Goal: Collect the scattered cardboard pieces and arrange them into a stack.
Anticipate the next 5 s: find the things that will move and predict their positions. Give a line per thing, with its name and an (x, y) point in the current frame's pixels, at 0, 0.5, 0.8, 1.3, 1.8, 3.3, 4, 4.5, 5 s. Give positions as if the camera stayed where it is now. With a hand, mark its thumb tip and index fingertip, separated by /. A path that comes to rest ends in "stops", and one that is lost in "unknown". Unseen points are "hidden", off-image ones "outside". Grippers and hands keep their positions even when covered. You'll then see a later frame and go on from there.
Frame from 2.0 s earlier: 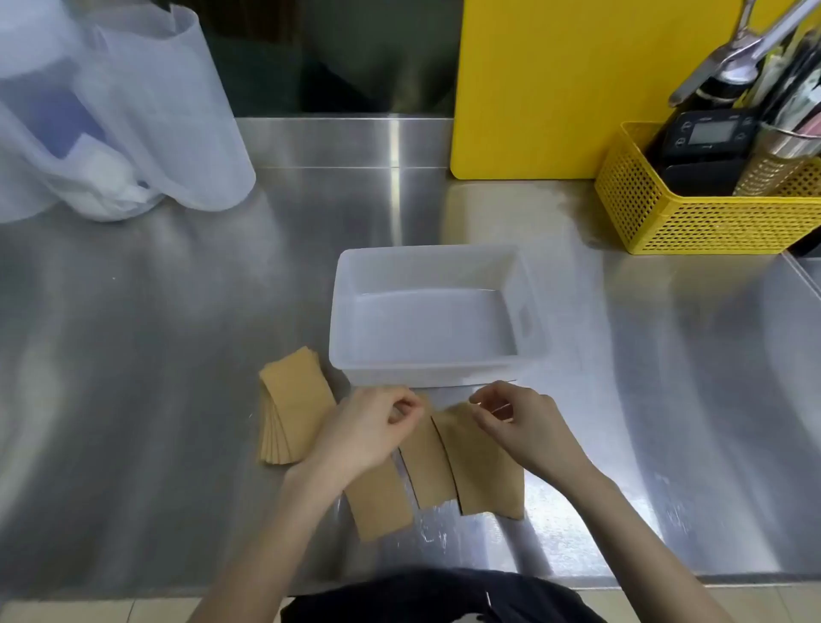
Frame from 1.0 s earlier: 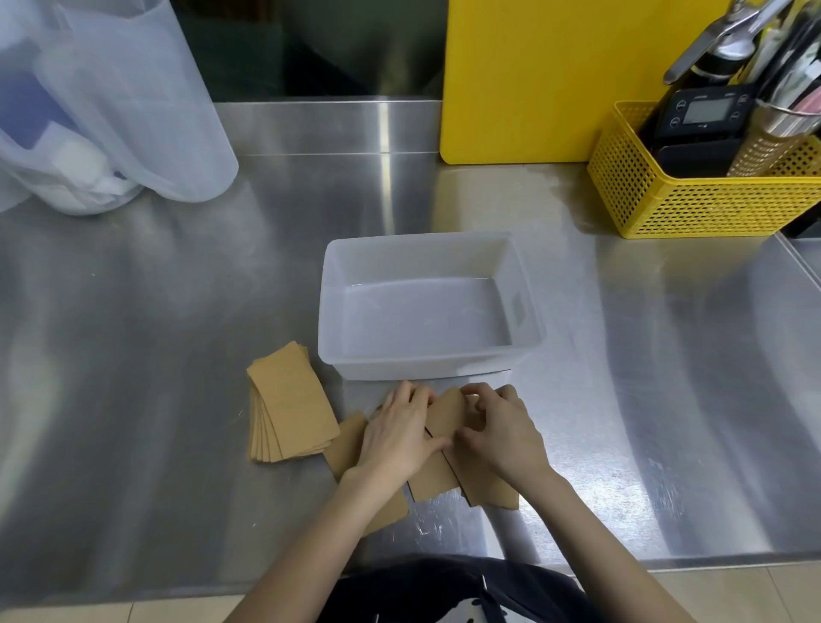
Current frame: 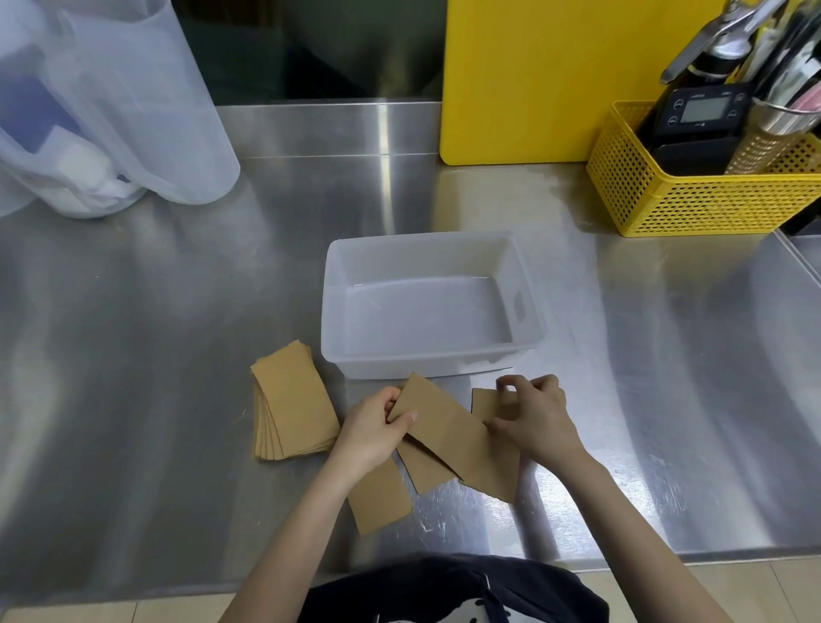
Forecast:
brown cardboard sleeve: (496, 450) (493, 451) (513, 423) (499, 407) (459, 413) (323, 420) (330, 421) (337, 419) (317, 412)
brown cardboard sleeve: (423, 464) (423, 464) (423, 464) (423, 464) (423, 464) (408, 430) (457, 429) (454, 415) (393, 445)
left hand: (415, 410)/(412, 409) (410, 407)/(409, 407) (401, 396)/(405, 405) (406, 389)/(415, 392) (420, 391)/(428, 380) (286, 410)/(296, 402) (286, 405)/(300, 395) (303, 400)/(320, 394) (328, 405)/(342, 389)
right hand: (486, 415)/(496, 380) (494, 417)/(495, 391) (519, 378)/(513, 356) (479, 357)/(471, 353) (436, 373)/(428, 355) (406, 460)/(447, 422) (480, 399)/(487, 386) (491, 375)/(480, 368) (432, 390)/(449, 391)

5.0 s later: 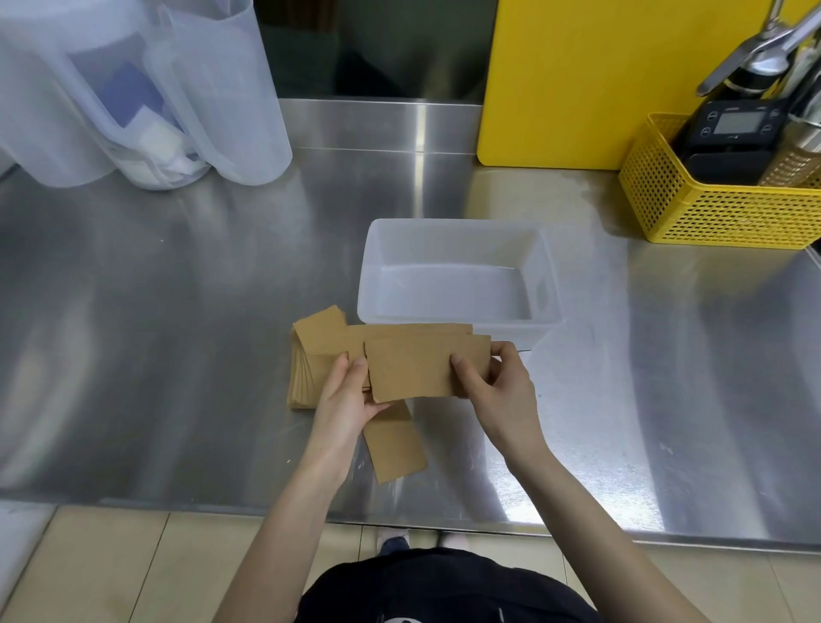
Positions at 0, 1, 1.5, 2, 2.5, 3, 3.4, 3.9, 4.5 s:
brown cardboard sleeve: (426, 366) (340, 357) (326, 358) (325, 359) (332, 355) (353, 356) hidden hidden hidden
brown cardboard sleeve: (393, 438) (384, 427) (383, 423) (408, 408) (459, 398) (425, 375) (419, 380) (437, 383) (476, 399)
left hand: (363, 353)/(377, 340) (307, 355)/(309, 349) (295, 357)/(297, 351) (293, 358)/(295, 352) (302, 354)/(301, 345) (355, 359)/(363, 349) (383, 360)/(377, 342) (400, 362)/(396, 343) (438, 389)/(430, 382)
right hand: (456, 350)/(472, 352) (384, 425)/(415, 407) (372, 439)/(415, 403) (425, 415)/(432, 396) (487, 375)/(463, 369) (449, 349)/(445, 342) (441, 357)/(440, 346) (468, 366)/(474, 329) (501, 395)/(509, 382)

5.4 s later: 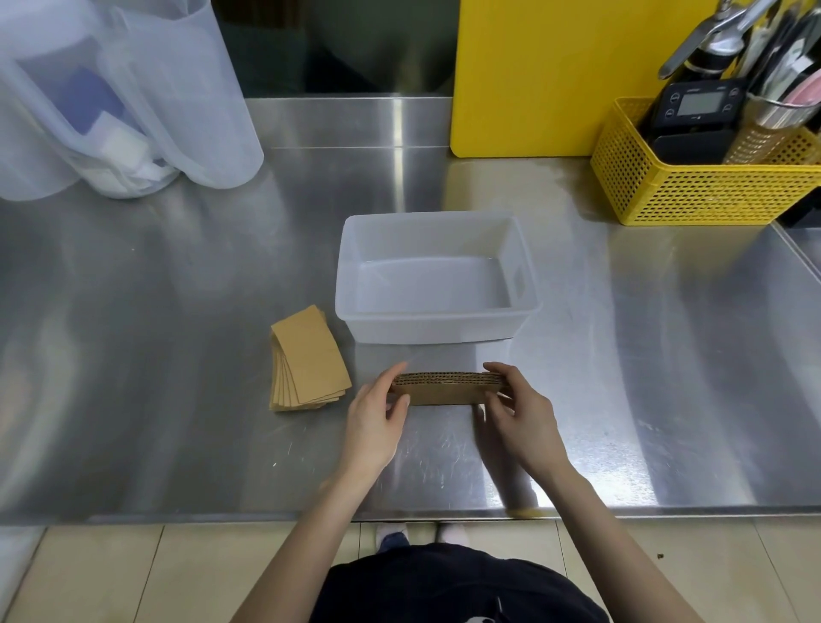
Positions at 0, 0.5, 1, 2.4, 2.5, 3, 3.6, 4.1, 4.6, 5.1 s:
brown cardboard sleeve: (446, 392) (443, 389) (445, 389) (336, 345) (328, 348) (313, 347) (309, 351) hidden hidden hidden
stack of brown cardboard sleeves: (309, 360) (309, 360) (309, 360) (309, 360) (309, 360) (309, 360) (309, 360) (293, 343) (287, 341) (287, 348)
left hand: (405, 390)/(404, 354) (401, 385)/(398, 359) (403, 383)/(399, 371) (287, 316)/(291, 302) (283, 315)/(286, 300) (285, 303)/(289, 295) (290, 320)/(262, 303) (291, 341)/(269, 333) (287, 343)/(271, 336) (295, 352)/(272, 335)
right hand: (491, 392)/(480, 364) (488, 390)/(476, 364) (491, 389)/(478, 367) (374, 345)/(376, 346) (365, 344)/(366, 347) (341, 353)/(348, 354) (333, 363)/(342, 366) (332, 363)/(329, 347) (323, 358)/(310, 351) (322, 367)/(309, 361)

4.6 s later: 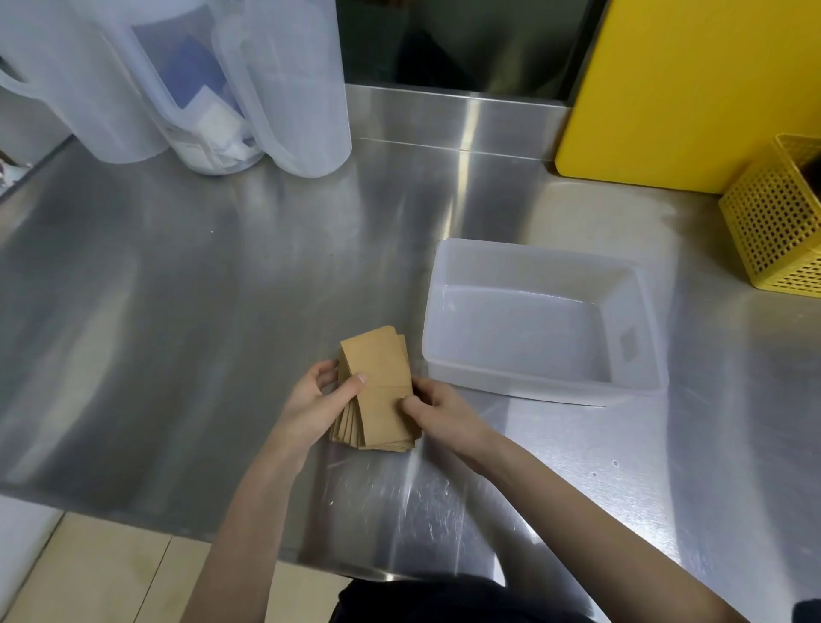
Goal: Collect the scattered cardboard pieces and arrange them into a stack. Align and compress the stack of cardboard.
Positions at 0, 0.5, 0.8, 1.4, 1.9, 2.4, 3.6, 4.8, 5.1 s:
stack of brown cardboard sleeves: (376, 390) (377, 401) (371, 407) (488, 421) (542, 420) (510, 425) (509, 418) (542, 445) (531, 440)
left hand: (364, 375)/(343, 358) (371, 386)/(346, 359) (356, 397)/(341, 363) (462, 437)/(447, 370) (506, 441)/(508, 368) (495, 453)/(493, 390) (496, 461)/(495, 388) (492, 460)/(478, 392) (485, 462)/(471, 380)
right hand: (400, 398)/(383, 383) (398, 409)/(383, 397) (388, 418)/(381, 386) (500, 452)/(501, 376) (527, 454)/(549, 379) (504, 460)/(523, 380) (495, 463)/(518, 395) (538, 476)/(559, 398) (532, 472)/(563, 398)

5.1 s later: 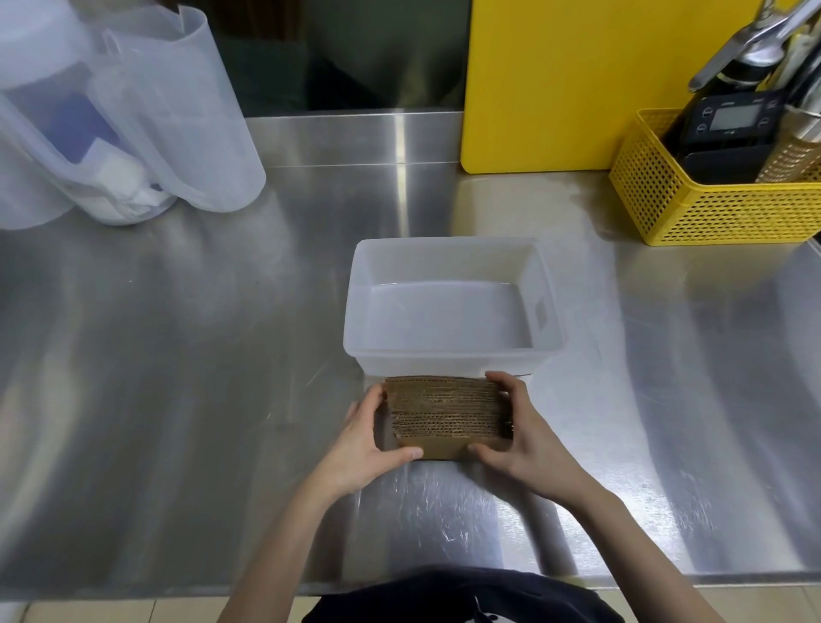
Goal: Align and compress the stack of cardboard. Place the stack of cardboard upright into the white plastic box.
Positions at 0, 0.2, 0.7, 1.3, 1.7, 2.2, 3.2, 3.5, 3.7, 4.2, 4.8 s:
stack of brown cardboard sleeves: (448, 417) (450, 419) (451, 421) (447, 417) (444, 417) (445, 418) (443, 378) (428, 332) (424, 312) (433, 277) (424, 288)
left hand: (424, 451)/(400, 376) (421, 453)/(394, 371) (428, 454)/(396, 368) (413, 444)/(398, 380) (409, 446)/(394, 384) (410, 446)/(396, 388) (394, 387)/(397, 358) (382, 328)/(385, 313) (374, 296)/(384, 285) (398, 246)/(407, 246) (414, 260)/(398, 252)
right hand: (467, 451)/(483, 375) (468, 460)/(488, 370) (482, 460)/(495, 372) (488, 451)/(479, 387) (486, 452)/(477, 387) (486, 453)/(479, 388) (480, 383)/(480, 346) (465, 340)/(468, 295) (460, 324)/(455, 287) (453, 297)/(456, 294) (428, 311)/(443, 328)

